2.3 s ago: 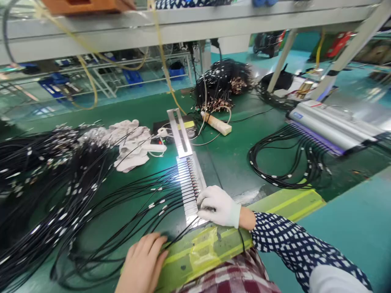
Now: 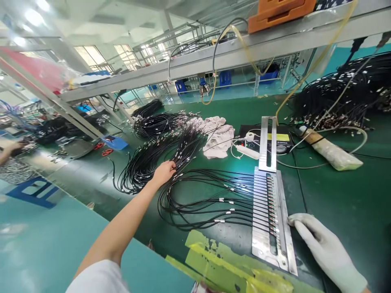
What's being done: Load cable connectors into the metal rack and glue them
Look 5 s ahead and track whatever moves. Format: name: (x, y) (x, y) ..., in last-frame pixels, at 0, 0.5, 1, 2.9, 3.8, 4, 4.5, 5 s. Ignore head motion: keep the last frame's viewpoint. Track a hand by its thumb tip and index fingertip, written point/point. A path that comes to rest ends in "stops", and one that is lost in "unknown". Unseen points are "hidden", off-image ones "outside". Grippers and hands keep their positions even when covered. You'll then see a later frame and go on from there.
black cable with connectors: (170, 168) (170, 179) (164, 168) (147, 222) (177, 202) (176, 204) (176, 203) (183, 199)
left hand: (174, 169)/(175, 169) (176, 178)/(173, 180) (171, 161)/(165, 169) (184, 170)/(185, 165) (232, 216)/(233, 218) (239, 227)/(246, 224) (246, 237)/(252, 241) (245, 225)/(261, 229)
right hand: (294, 224)/(291, 224) (294, 224)/(292, 225) (295, 225)/(292, 224) (222, 264)/(229, 256) (281, 246)/(286, 251) (277, 243)/(282, 247) (296, 223)/(291, 226) (294, 224)/(291, 228)

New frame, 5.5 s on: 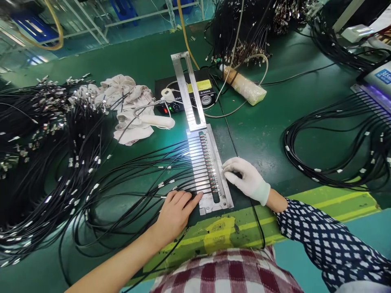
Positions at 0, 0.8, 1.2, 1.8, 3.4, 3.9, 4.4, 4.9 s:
tape-wrapped syringe sleeve: (245, 85) (245, 85) (245, 85) (245, 85) (291, 172) (239, 212) (238, 190) (243, 99)
glue syringe with green cap: hidden hidden hidden hidden (319, 117) (341, 188) (334, 150) (302, 141)
black cable with connectors: (61, 260) outside (48, 283) (84, 252) hidden hidden hidden hidden
left hand: (187, 204)/(201, 195) (170, 251)/(167, 256) (118, 204)/(111, 203) (190, 204)/(200, 198) unknown
right hand: (226, 172)/(225, 177) (226, 176)/(226, 178) (227, 176)/(226, 179) (227, 174)/(225, 178) (312, 177)/(280, 166) (372, 211)/(286, 164) outside/(320, 135) (338, 97)/(290, 130)

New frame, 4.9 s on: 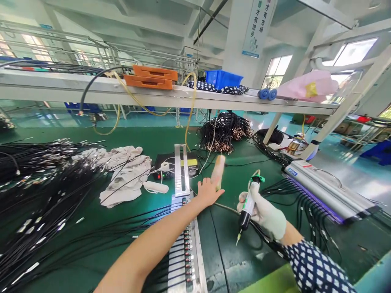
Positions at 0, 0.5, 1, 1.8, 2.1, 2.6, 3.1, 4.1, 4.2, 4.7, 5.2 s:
glue syringe with green cap: (248, 207) (214, 192) (213, 197) (213, 204) (213, 204) (213, 203) (214, 204) (214, 204) (214, 204) (213, 204) (216, 205)
left hand: (223, 189)/(220, 177) (175, 199)/(175, 197) (175, 203)/(174, 204) stops
right hand: (253, 183)/(243, 199) (210, 184)/(203, 188) (196, 200)/(197, 196) (194, 205)/(194, 201) stops

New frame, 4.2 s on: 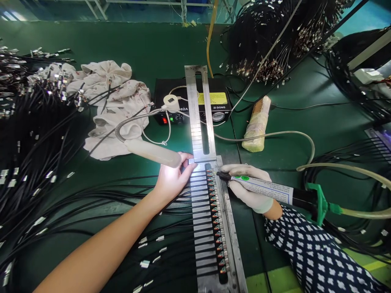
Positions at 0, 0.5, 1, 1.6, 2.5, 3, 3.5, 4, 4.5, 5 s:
glue syringe with green cap: (269, 190) (269, 191) (278, 197) (270, 195) (272, 195) (277, 199) (274, 203) (275, 204) (275, 204) (272, 201)
right hand: (229, 180)/(229, 176) (229, 179)/(229, 176) (233, 184)/(233, 178) (230, 185)/(229, 180) (230, 185)/(230, 180) (232, 187)/(233, 181) (231, 191)/(232, 186) stops

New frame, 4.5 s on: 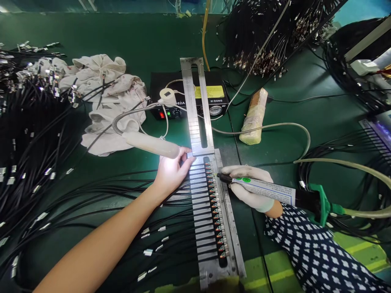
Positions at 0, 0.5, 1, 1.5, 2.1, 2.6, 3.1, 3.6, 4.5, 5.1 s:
glue syringe with green cap: (271, 191) (269, 189) (268, 189) (271, 197) (272, 199) (273, 198) (272, 196) (282, 208) (276, 207) (277, 207)
right hand: (230, 183)/(230, 178) (229, 181)/(229, 176) (230, 182)/(230, 176) (230, 189)/(230, 182) (231, 189)/(231, 184) (231, 189)/(231, 183) (231, 188)/(231, 182) (234, 195)/(236, 189) stops

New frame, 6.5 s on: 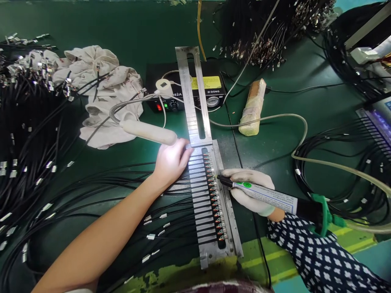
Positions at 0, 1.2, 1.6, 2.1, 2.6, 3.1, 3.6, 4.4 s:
glue syringe with green cap: (272, 198) (275, 199) (273, 196) (277, 208) (277, 206) (278, 207) (276, 204) (279, 213)
right hand: (230, 188)/(231, 182) (231, 189)/(232, 184) (230, 188)/(231, 181) (232, 197)/(233, 190) (232, 196)/(232, 189) (233, 197)/(233, 190) (232, 195)/(233, 188) (233, 201)/(233, 192)

